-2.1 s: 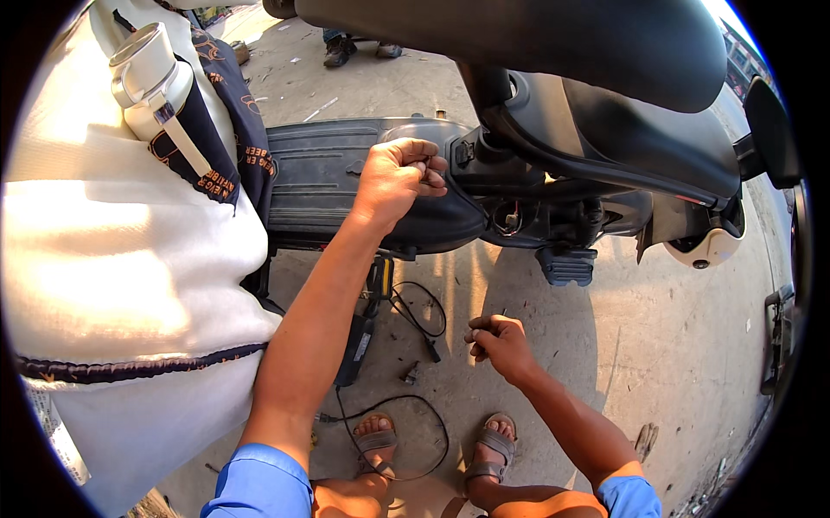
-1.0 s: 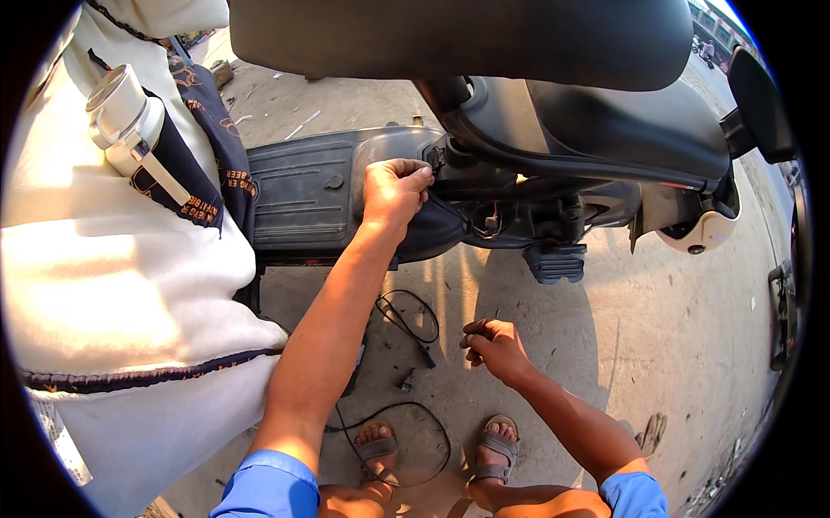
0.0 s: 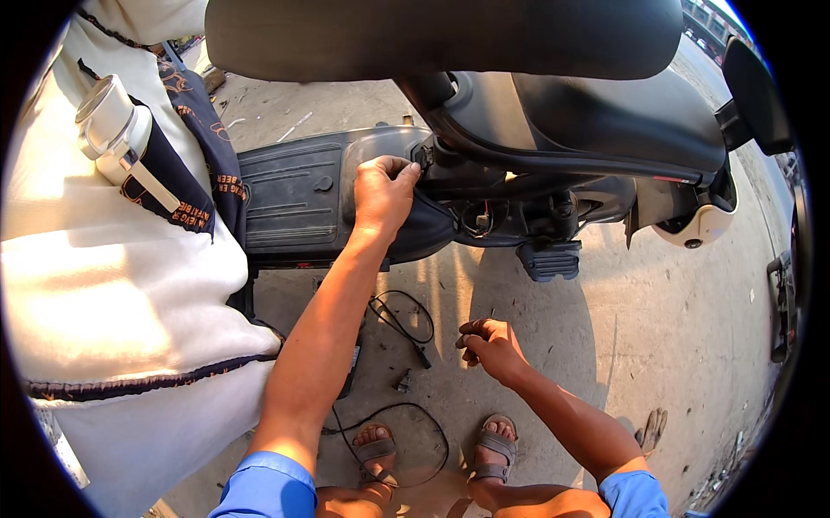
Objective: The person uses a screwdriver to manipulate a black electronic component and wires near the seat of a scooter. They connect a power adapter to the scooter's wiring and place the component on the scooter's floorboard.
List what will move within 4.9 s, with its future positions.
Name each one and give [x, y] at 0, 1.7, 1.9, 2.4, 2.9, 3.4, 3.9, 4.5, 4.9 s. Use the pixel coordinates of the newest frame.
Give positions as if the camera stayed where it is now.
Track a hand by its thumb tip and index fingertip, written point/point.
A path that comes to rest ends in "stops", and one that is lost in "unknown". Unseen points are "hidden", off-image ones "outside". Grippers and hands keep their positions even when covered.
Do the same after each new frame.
white-handled screwdriver: hidden hidden hidden outside outside [483, 298] [336, 190] [339, 168] [342, 168]
left hand: [417, 165]/[415, 171] [366, 262]/[363, 256] [355, 264]/[355, 262] [361, 283]/[358, 284] [430, 305]/[421, 307] [446, 226]/[427, 229] [298, 177]/[294, 208] [305, 151]/[302, 162] [309, 152]/[305, 162]
right hand: [468, 338]/[461, 333] [597, 435]/[594, 441] [594, 475]/[592, 480] outside [554, 516]/outside [483, 303]/[476, 309] [354, 177]/[344, 188] [373, 164]/[360, 171] [374, 165]/[361, 172]

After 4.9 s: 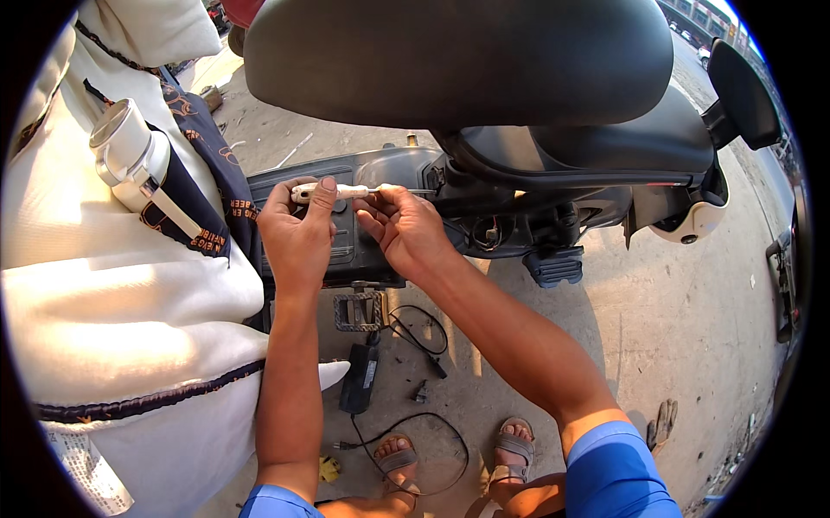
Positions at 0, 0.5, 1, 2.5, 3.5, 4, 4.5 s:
right hand: [388, 187]/[375, 194] [389, 186]/[376, 193] [390, 185]/[377, 191] [365, 179]/[358, 182] [370, 173]/[362, 180] stops

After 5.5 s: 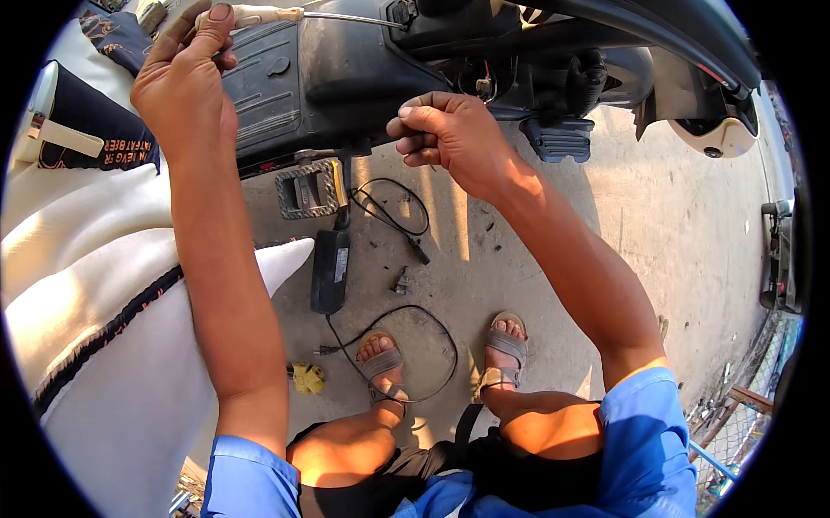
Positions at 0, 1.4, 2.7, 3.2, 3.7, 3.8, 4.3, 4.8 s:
white-handled screwdriver: [296, 14] [300, 15] [254, 45] [253, 46] [253, 42] [253, 42] [242, 38] [251, 29]
small dark screw: [373, 243] hidden [406, 48] [403, 33] [401, 28] [401, 27] [388, 15] [368, 3]
left hand: [216, 7]/[209, 5] [237, 14]/outside [159, 65]/[168, 48] [161, 64]/[167, 51] [161, 64]/[167, 50] [160, 65]/[167, 50] [159, 63]/[163, 47] [175, 54]/[177, 46]
right hand: [409, 111]/[402, 118] [386, 251]/[385, 249] [441, 47]/[433, 65] [431, 29]/[419, 45] [424, 25]/[417, 44] [422, 24]/[416, 42] [406, 12]/[399, 34] [378, 2]/[371, 14]

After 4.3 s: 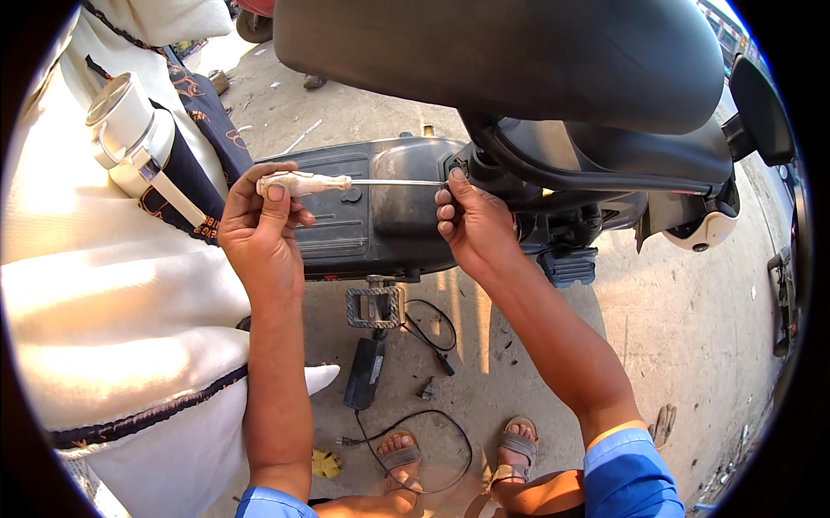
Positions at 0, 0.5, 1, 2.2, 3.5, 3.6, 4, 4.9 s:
white-handled screwdriver: [346, 183] [344, 169] [357, 161] [368, 156] [392, 140] [391, 141] [391, 138] [380, 134]
small dark screw: [449, 183] [428, 162] [431, 162] hidden hidden hidden hidden hidden
left hand: [277, 178]/[279, 164] [282, 170]/[282, 161] [300, 158]/[300, 149] [315, 153]/[314, 143] [342, 129]/[338, 109] [345, 126]/[341, 106] [347, 111]/[345, 103] [325, 110]/[319, 99]
right hand: [457, 171]/[450, 190] [433, 154]/[428, 165] [435, 158]/[429, 163] [439, 159]/[432, 162] [431, 259]/[424, 262] [430, 269]/[423, 272] [441, 298]/[434, 299] [474, 288]/[471, 295]

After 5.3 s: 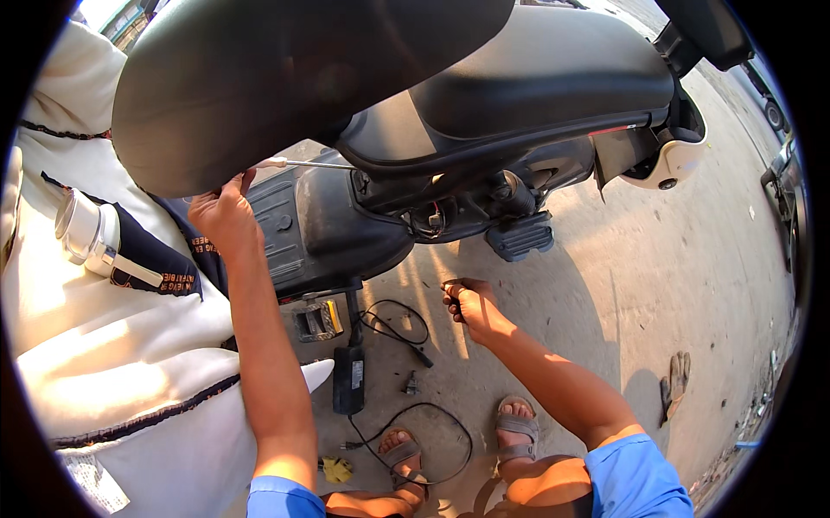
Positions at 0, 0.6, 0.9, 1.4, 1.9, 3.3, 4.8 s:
white-handled screwdriver: [283, 162] [287, 163] [284, 165] [289, 164] [296, 163] [309, 165] [307, 167]
left hand: [228, 160]/[229, 152] [226, 159]/[227, 153] [223, 161]/[225, 156] [225, 164]/[225, 158] [226, 165]/[221, 159] [236, 170]/[228, 162] [210, 147]/[219, 130]

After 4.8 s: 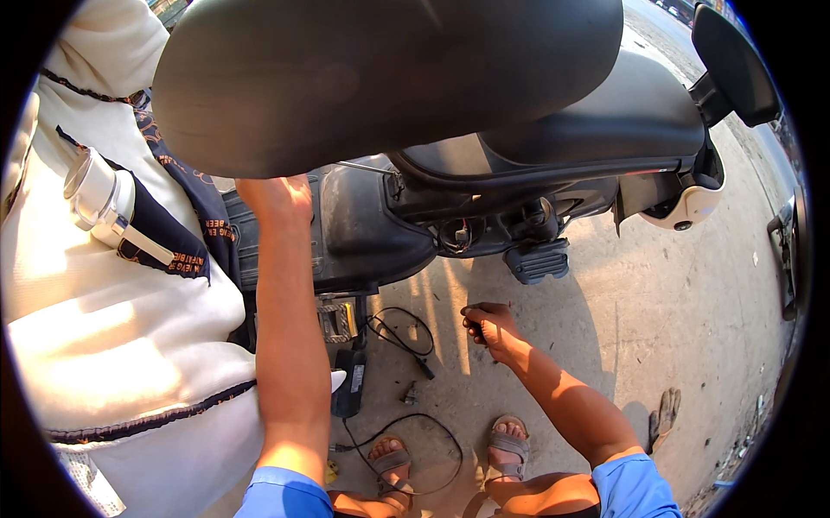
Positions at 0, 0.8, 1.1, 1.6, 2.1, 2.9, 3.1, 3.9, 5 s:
white-handled screwdriver: [341, 163] [349, 165] [347, 164] [347, 165] [348, 163] [354, 166] [355, 165] [357, 166] [283, 201]
left hand: [243, 126]/[253, 110] [237, 125]/[257, 103] [229, 128]/[255, 99] [236, 124]/[253, 102] [236, 128]/[255, 102] [227, 133]/[254, 99] [229, 132]/[253, 100] [231, 131]/[253, 98] [225, 179]/[234, 193]

